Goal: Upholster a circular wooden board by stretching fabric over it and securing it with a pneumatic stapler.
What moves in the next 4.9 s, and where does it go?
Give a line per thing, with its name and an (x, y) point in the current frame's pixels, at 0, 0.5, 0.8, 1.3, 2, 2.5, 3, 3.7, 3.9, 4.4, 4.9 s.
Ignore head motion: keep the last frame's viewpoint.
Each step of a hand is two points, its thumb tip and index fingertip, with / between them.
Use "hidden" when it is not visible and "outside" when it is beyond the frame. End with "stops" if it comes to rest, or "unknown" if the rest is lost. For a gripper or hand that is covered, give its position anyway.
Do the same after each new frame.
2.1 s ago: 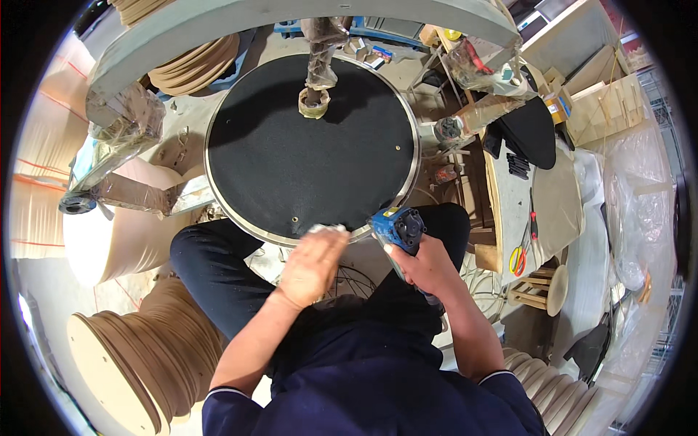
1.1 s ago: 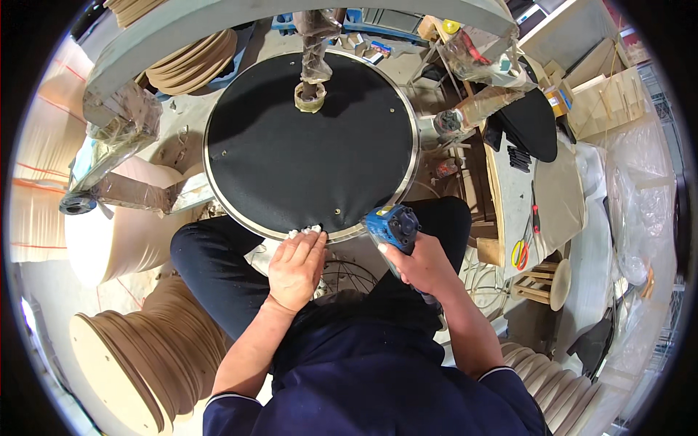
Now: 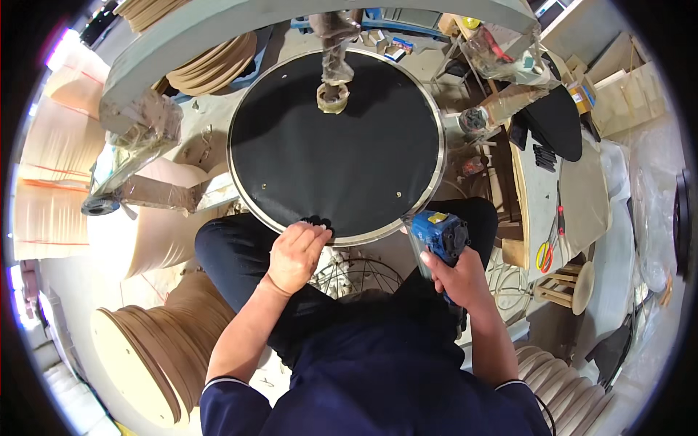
blue pneumatic stapler: (438, 240) (436, 227) (428, 232) (432, 235) (479, 214) (468, 240) (493, 217) (477, 221) (483, 224) (471, 220) (472, 221)
black staple strip: hidden hidden hidden hidden hidden hidden hidden hidden hidden (569, 166) (572, 209)
left hand: (321, 246)/(329, 231) (323, 255)/(332, 235) (330, 257)/(339, 236) (348, 257)/(356, 234) (435, 264)/(427, 225) (438, 259)/(431, 240) (443, 273)/(439, 275) (452, 265)/(443, 268) (456, 267)/(447, 269) (447, 267)/(440, 268) (446, 266)/(439, 267)
right hand: (424, 256)/(429, 260) (424, 242)/(431, 252) (417, 246)/(425, 252) (422, 249)/(430, 258) (493, 219)/(470, 206) (469, 241)/(458, 233) (516, 213)/(492, 230) (531, 171)/(531, 166) (543, 169)/(546, 166) (568, 162)/(569, 161) (592, 207)/(588, 202)

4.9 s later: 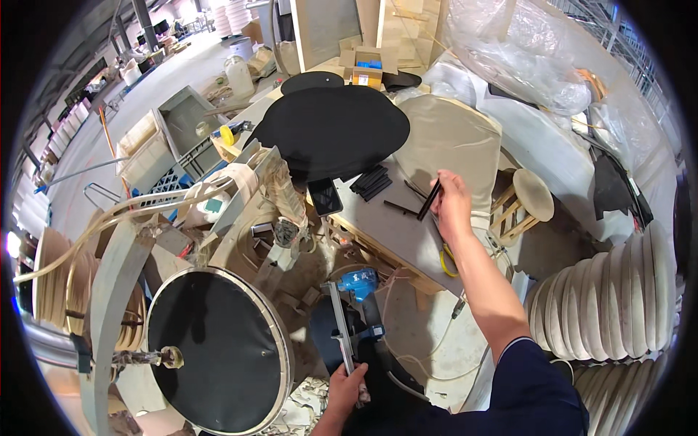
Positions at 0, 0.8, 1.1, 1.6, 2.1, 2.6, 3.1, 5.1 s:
blue pneumatic stapler: (356, 311) (378, 349) (382, 356) (382, 332) (357, 321) (353, 333) (344, 360) (303, 348)
black staple strip: (430, 199) (355, 327) (366, 343) hidden hidden hidden hidden hidden
left hand: (365, 365)/(362, 368) (395, 397)/(392, 393) (401, 397)/(394, 398) (403, 400)/(394, 394) (328, 392)/(324, 375) (326, 399)/(327, 384) (304, 394)/(292, 387) (280, 419)/(271, 408)
right hand: (446, 173)/(439, 172) (349, 304)/(338, 293) (357, 321)/(348, 309) (401, 291)/(389, 302) (376, 288)/(353, 295) (364, 306)/(353, 313) (345, 360)/(336, 358) (306, 367)/(313, 352)

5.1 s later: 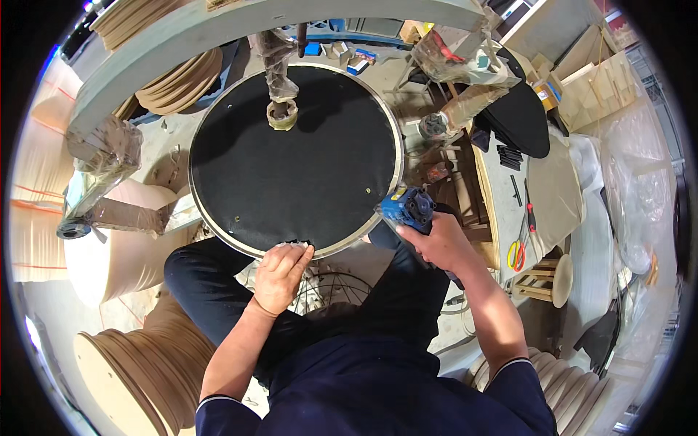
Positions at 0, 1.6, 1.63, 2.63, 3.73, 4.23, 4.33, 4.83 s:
blue pneumatic stapler: (408, 215) (383, 239) (383, 239) (391, 237) (410, 250) (407, 254) (405, 253) (410, 233)
left hand: (302, 268)/(312, 249) (345, 271)/(352, 246) (345, 271)/(352, 247) (302, 269)/(307, 252) (277, 250)/(284, 234) (292, 250)/(290, 242) (292, 250)/(291, 243) (301, 264)/(303, 246)
right hand: (401, 232)/(406, 226) (374, 259)/(383, 255) (375, 258)/(384, 253) (382, 250)/(391, 253) (398, 264)/(403, 267) (395, 267)/(401, 275) (394, 267)/(399, 273) (398, 247)/(403, 254)

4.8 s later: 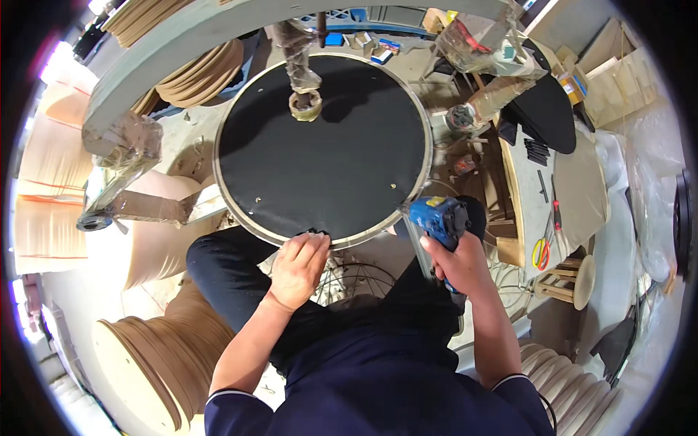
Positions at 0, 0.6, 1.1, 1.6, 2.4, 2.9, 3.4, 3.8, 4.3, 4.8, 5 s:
round wooden board covered in black fabric: (323, 152) (322, 152) (320, 149) (321, 151) (319, 151) (319, 150) (319, 150) (328, 148) (327, 146) (337, 145) (339, 143)
blue pneumatic stapler: (436, 228) (429, 221) (408, 232) (400, 235) (419, 224) (412, 226) (412, 226) (520, 225) (548, 246) (533, 227) (536, 217)
left hand: (325, 255)/(328, 238) (325, 259)/(333, 239) (339, 260)/(347, 236) (357, 261)/(363, 231) (331, 252)/(330, 230) (332, 262)/(338, 243) (349, 263)/(358, 244) (356, 265)/(366, 248) (338, 259)/(348, 247) (333, 256)/(341, 247) (333, 253)/(341, 244)
right hand: (424, 241)/(429, 249) (418, 235)/(427, 243) (401, 248)/(408, 245) (392, 252)/(401, 246) (409, 236)/(420, 242) (406, 238)/(416, 244) (404, 241)/(415, 242) (511, 219)/(510, 235) (540, 255)/(542, 249) (517, 233)/(533, 226) (515, 217)/(533, 211)

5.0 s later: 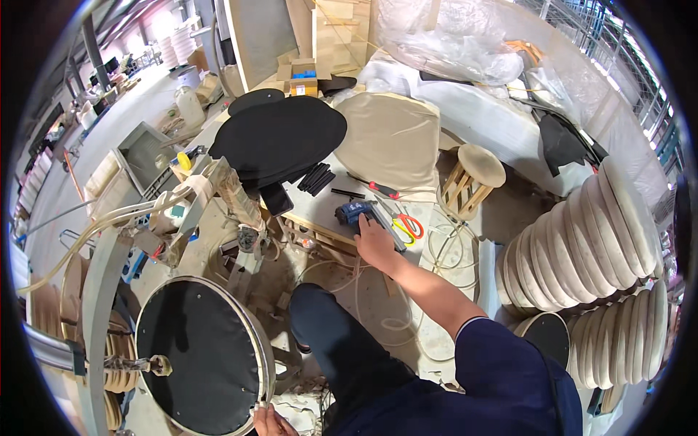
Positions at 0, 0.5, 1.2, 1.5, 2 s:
left hand: (275, 414)/(269, 408) (288, 414)/(279, 404) (294, 421)/(288, 412) (297, 418)/(293, 408) (306, 416)/(304, 406)
right hand: (356, 239)/(362, 216) (361, 270)/(346, 253) (212, 304)/(210, 295) (288, 318)/(301, 318) (475, 413)/(482, 418)

